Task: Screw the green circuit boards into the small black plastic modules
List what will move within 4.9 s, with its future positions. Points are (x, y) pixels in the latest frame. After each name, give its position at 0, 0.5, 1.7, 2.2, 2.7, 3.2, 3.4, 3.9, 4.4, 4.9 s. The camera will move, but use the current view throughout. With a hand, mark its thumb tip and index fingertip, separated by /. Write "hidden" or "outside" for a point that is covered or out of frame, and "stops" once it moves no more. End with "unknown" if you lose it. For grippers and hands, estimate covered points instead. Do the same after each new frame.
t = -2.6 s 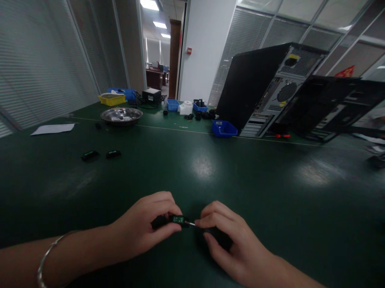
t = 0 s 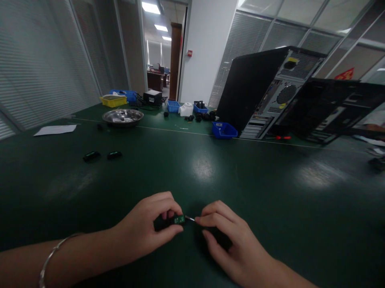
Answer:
small black plastic module: (177, 221) (174, 227) (177, 226) (180, 228) (180, 226) (178, 228) (178, 228) (182, 230) (184, 231) (184, 233)
small green circuit board: (179, 220) (175, 224) (176, 224) (179, 228) (179, 222) (178, 226) (178, 225) (180, 226) (182, 228) hidden
left hand: (176, 227)/(181, 223) (161, 219)/(186, 225) (177, 228)/(185, 227) (177, 226)/(186, 227) (179, 229)/(188, 226) (175, 232)/(188, 220) (175, 228)/(178, 225) (178, 231)/(184, 235) (182, 239)/(189, 234) (180, 239)/(187, 235)
right hand: (209, 233)/(195, 228) (210, 229)/(197, 224) (207, 238)/(192, 235) (207, 240)/(192, 238) (206, 237)/(191, 234) (209, 234)/(196, 230) stops

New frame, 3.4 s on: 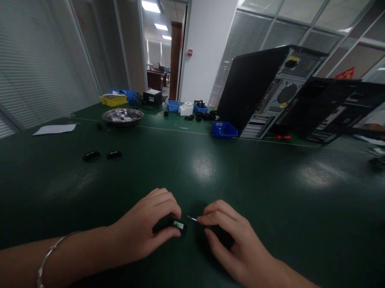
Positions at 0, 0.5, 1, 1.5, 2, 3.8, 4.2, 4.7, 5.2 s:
small black plastic module: (178, 228) (182, 230) (184, 231) (185, 233) hidden (140, 168) (147, 176) (155, 184) (180, 231)
small green circuit board: (178, 225) (181, 226) (182, 228) hidden hidden (140, 165) hidden hidden hidden
left hand: (175, 228)/(178, 225) (178, 231)/(184, 235) (183, 239)/(189, 234) (181, 239)/(187, 235) (162, 196)/(166, 201) unknown

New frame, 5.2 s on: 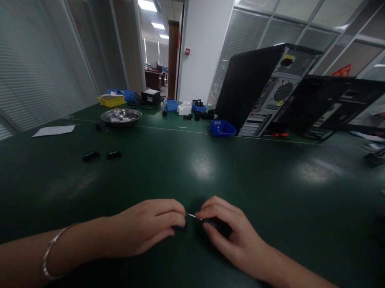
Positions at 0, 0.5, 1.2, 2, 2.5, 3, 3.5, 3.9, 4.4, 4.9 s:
small black plastic module: (180, 227) (179, 226) (179, 224) (179, 222) (179, 226) (180, 226) (179, 220) (178, 222) (179, 218) (176, 219)
small green circuit board: hidden (179, 223) (178, 222) (178, 219) (180, 223) (180, 223) (179, 218) (178, 219) (179, 215) (176, 217)
left hand: (170, 231)/(185, 233) (173, 230)/(179, 225) (174, 228)/(179, 226) (175, 226)/(184, 220) (173, 226)/(178, 231) (170, 226)/(176, 233) (171, 225)/(179, 223) (176, 223)/(182, 223) (174, 223)/(183, 219) (173, 225)/(181, 222)
right hand: (207, 225)/(194, 222) (208, 227)/(195, 228) (205, 232)/(193, 232) (203, 231)/(190, 228) (202, 233)/(191, 230) (202, 233)/(190, 229) (206, 232)/(193, 228) (204, 231)/(190, 226) (206, 230)/(193, 222) (203, 227)/(190, 213)

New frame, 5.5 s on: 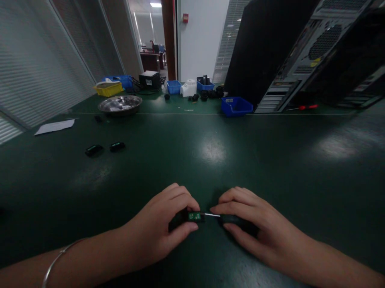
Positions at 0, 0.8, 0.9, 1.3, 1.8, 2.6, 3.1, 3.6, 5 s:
small screwdriver with dark green handle: (229, 218) (229, 219) (230, 219) (231, 219) (232, 219) (233, 220) (233, 218) (233, 219) (235, 212)
left hand: (193, 224)/(200, 221) (194, 220)/(202, 217) (194, 221)/(202, 218) (194, 218)/(205, 216) (191, 218)/(202, 212) (196, 221)/(208, 213) (196, 219)/(207, 211) (199, 220)/(206, 211) (185, 217)/(206, 215)
right hand: (228, 225)/(209, 215) (228, 226)/(209, 216) (229, 225)/(210, 216) (230, 225)/(210, 216) (231, 225)/(214, 219) (230, 226)/(211, 216) (230, 225)/(214, 218) (231, 226)/(213, 217) (231, 218)/(217, 209)

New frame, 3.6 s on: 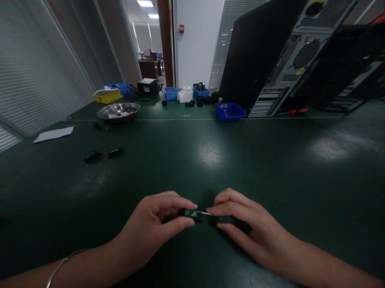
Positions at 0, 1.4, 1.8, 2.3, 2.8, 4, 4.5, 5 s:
small screwdriver with dark green handle: (224, 219) (225, 213) (221, 217) (223, 217) (223, 217) (228, 218) (231, 203) (230, 208)
small green circuit board: (191, 214) (192, 218) (190, 213) (190, 213) (190, 215) (186, 170) (188, 172) (194, 186)
left hand: (192, 221)/(199, 213) (180, 220)/(199, 217) (182, 215)/(192, 212) (184, 216)/(195, 213) (190, 225)/(199, 212) (186, 222)/(197, 218) (183, 180)/(189, 171) (185, 177)/(187, 179)
right hand: (222, 226)/(205, 218) (222, 219)/(208, 210) (220, 223)/(203, 214) (221, 222)/(204, 216) (220, 223)/(202, 215) (225, 224)/(205, 216) (226, 208)/(212, 199) (225, 213)/(211, 204)

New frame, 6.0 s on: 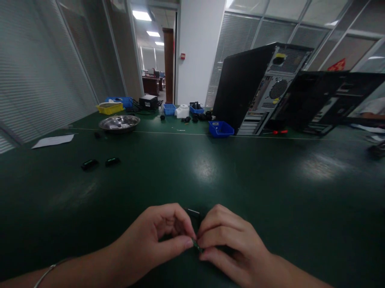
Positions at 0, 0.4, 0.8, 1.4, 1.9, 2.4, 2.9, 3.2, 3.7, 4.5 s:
small black plastic module: (176, 229) (176, 229) (176, 229) (185, 240) (182, 246) (187, 252) (187, 262) stops
small green circuit board: (197, 246) (194, 253) (203, 239) (199, 229) (201, 230) (192, 248) (191, 257) (188, 256) (188, 258) (187, 259)
left hand: (191, 247)/(193, 241) (196, 255)/(191, 233) (194, 261)/(188, 229) (178, 253)/(191, 239) (179, 267)/(192, 245) (188, 280)/(194, 248) (190, 250)/(187, 255) (189, 247)/(185, 260) outside/(187, 252) (190, 281)/(182, 263)
right hand: (200, 254)/(195, 253) (198, 265)/(188, 248) (204, 250)/(201, 233) (201, 239)/(201, 226) (203, 238)/(204, 234) (194, 262)/(197, 252) (195, 267)/(190, 256) (196, 268)/(187, 255) (199, 272)/(189, 261) (200, 274)/(189, 259)

